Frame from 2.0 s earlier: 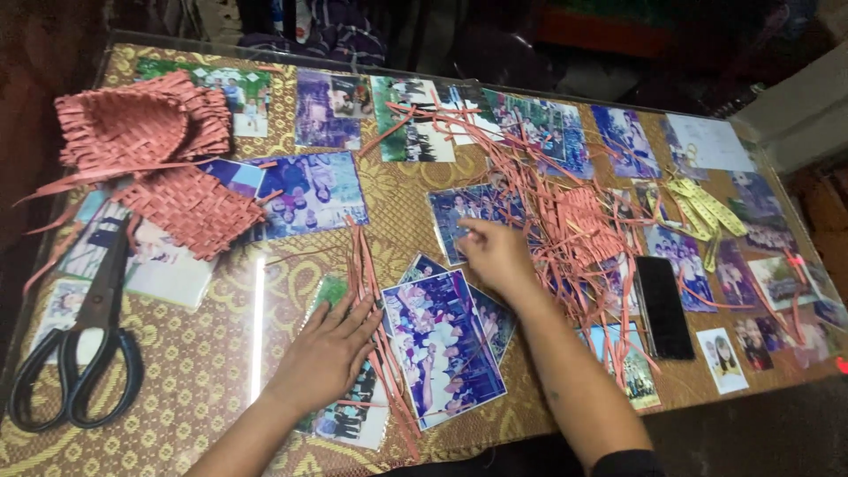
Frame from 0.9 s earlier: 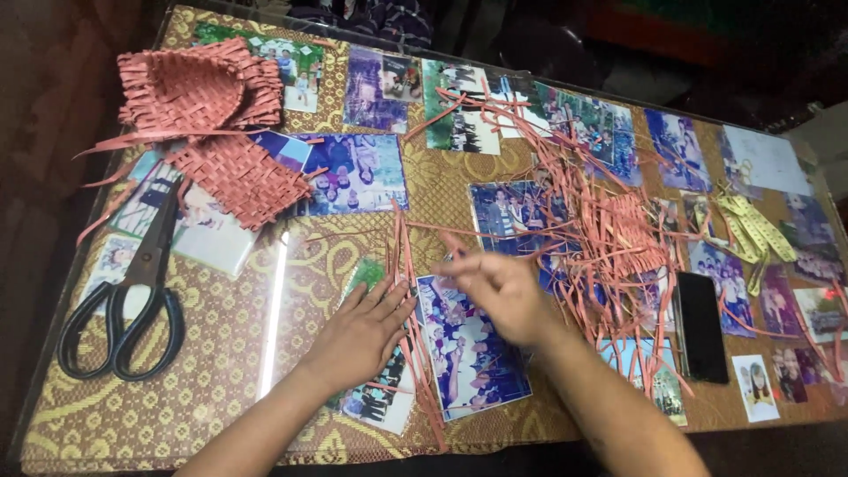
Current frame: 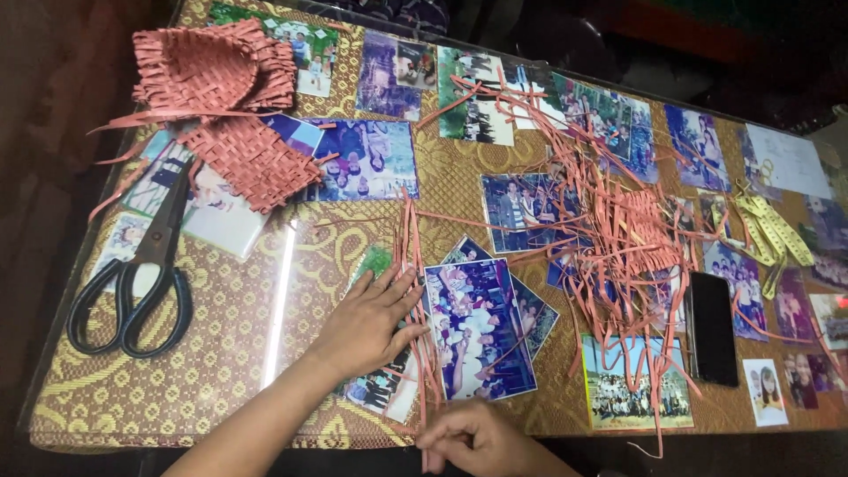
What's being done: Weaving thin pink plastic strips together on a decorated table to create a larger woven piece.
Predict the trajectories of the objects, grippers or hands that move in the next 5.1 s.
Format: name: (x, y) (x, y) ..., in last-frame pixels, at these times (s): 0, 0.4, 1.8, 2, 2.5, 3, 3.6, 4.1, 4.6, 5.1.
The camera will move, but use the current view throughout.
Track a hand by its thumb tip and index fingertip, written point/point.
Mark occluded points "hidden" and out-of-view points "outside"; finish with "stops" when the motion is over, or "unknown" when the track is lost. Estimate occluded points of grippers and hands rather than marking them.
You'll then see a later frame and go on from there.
short pink plastic strip: hidden hidden (533, 323) (494, 316) (441, 265) (454, 266) stops
right hand: (424, 442)/(416, 448) (461, 401)/(453, 393) (559, 319)/(541, 329) (493, 347)/(477, 352) (442, 277)/(424, 253) (431, 292)/(430, 287) (431, 303)/(428, 301) (441, 356)/(438, 346) (440, 352)/(442, 347) (452, 332)/(449, 334)

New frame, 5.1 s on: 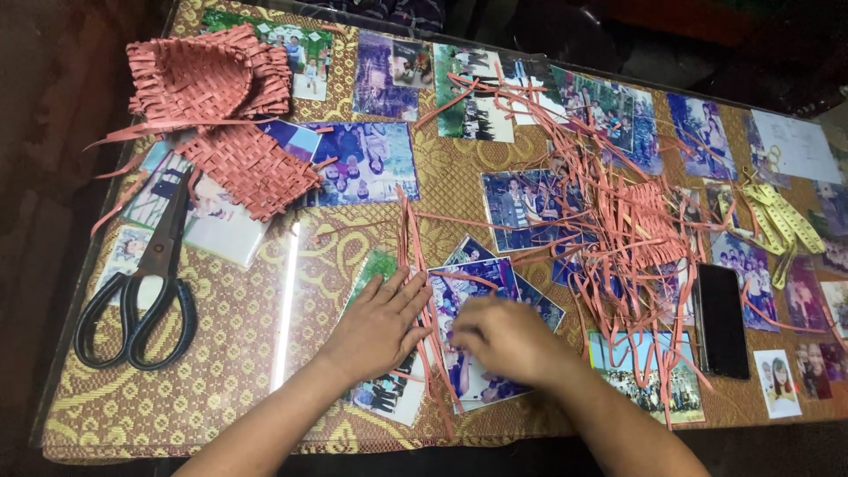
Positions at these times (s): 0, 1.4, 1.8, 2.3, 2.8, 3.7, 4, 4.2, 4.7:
long pink plastic strip: (477, 224) (477, 224) (477, 224) (477, 224) (466, 222) (469, 205) stops
right hand: (458, 336)/(456, 338) (454, 283)/(450, 276) (458, 274)/(454, 270) (452, 252)/(449, 252) (453, 254)/(463, 261) (418, 244)/(422, 241) (437, 277)/(429, 267) (432, 359)/(432, 331) (445, 354)/(438, 329)

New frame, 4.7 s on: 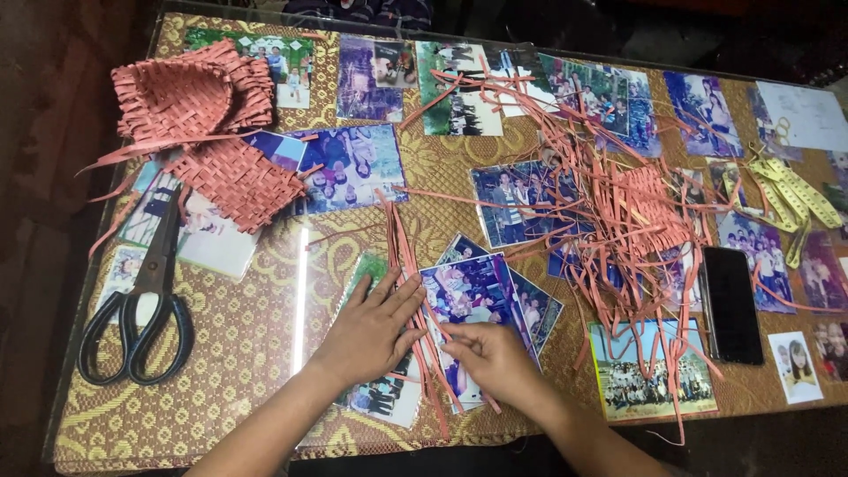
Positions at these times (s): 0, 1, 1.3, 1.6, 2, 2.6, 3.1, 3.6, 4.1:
left hand: (424, 332)/(426, 289) (425, 334)/(427, 290) (426, 334)/(427, 290) (424, 333)/(427, 290) (426, 335)/(423, 300) (430, 342)/(426, 292) (429, 350)/(429, 291) (422, 361)/(434, 282) (393, 333)/(406, 299)
right hand: (445, 350)/(438, 325) (442, 364)/(435, 332) (438, 364)/(431, 339) (432, 356)/(427, 343) (435, 363)/(424, 342) (435, 368)/(416, 330) stops

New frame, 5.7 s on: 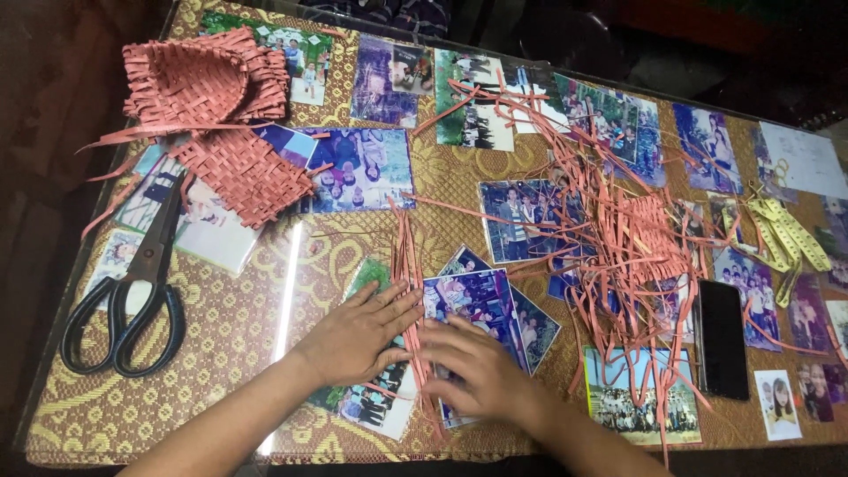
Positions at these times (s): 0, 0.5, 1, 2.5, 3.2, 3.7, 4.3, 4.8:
long pink plastic strip: (470, 212) (470, 212) (470, 212) (551, 315) (428, 321) (427, 325) (426, 329) hidden
left hand: (414, 356)/(426, 305) (414, 355)/(425, 303) (415, 358)/(426, 305) (417, 346)/(425, 309) (416, 341)/(421, 311) stops

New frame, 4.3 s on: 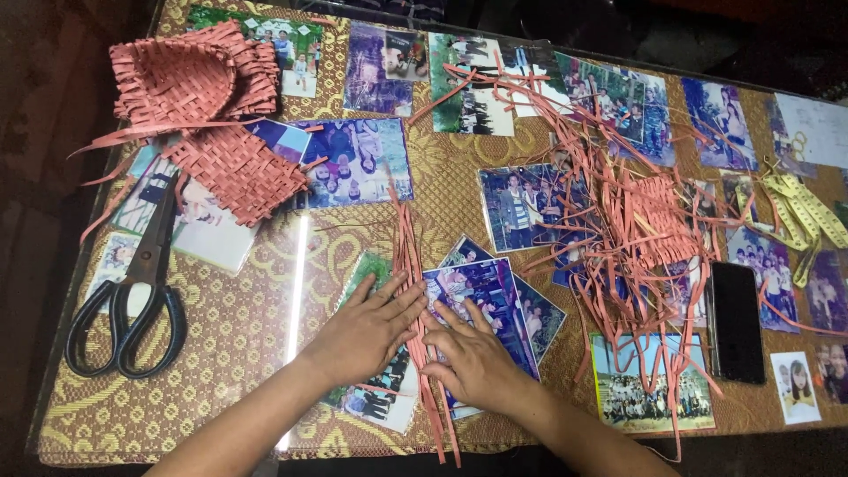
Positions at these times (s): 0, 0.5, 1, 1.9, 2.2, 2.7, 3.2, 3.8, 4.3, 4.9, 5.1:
narrow pink plastic strip: hidden hidden (546, 252) (546, 260) (690, 341) (460, 325) (441, 324) (442, 330) (450, 323) (439, 322) (440, 323)
left hand: (414, 338)/(429, 299) (416, 334)/(431, 298) (416, 334)/(422, 308) (416, 335)/(423, 312) (412, 338)/(432, 311) (419, 336)/(428, 319) (418, 334)/(426, 317) (415, 340)/(433, 309) stops
right hand: (420, 372)/(427, 346) (420, 465)/(409, 453) outside (507, 290)/(502, 289) (624, 327)/(632, 314) (462, 326)/(448, 319) (445, 343)/(431, 334) (443, 359)/(430, 329) (453, 354)/(443, 323) (446, 361)/(429, 329) (442, 363)/(425, 329)

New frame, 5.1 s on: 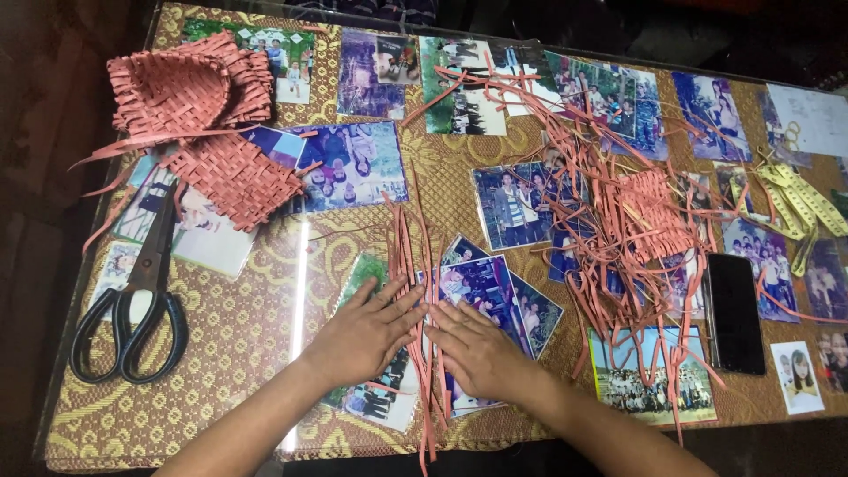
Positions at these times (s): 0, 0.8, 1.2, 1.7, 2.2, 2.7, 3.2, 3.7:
right hand: (441, 360)/(423, 327) (437, 356)/(415, 330) (455, 354)/(425, 340) (443, 358)/(427, 320) (444, 356)/(425, 321) (447, 346)/(431, 342) (444, 345)/(433, 338) (455, 348)/(437, 345)

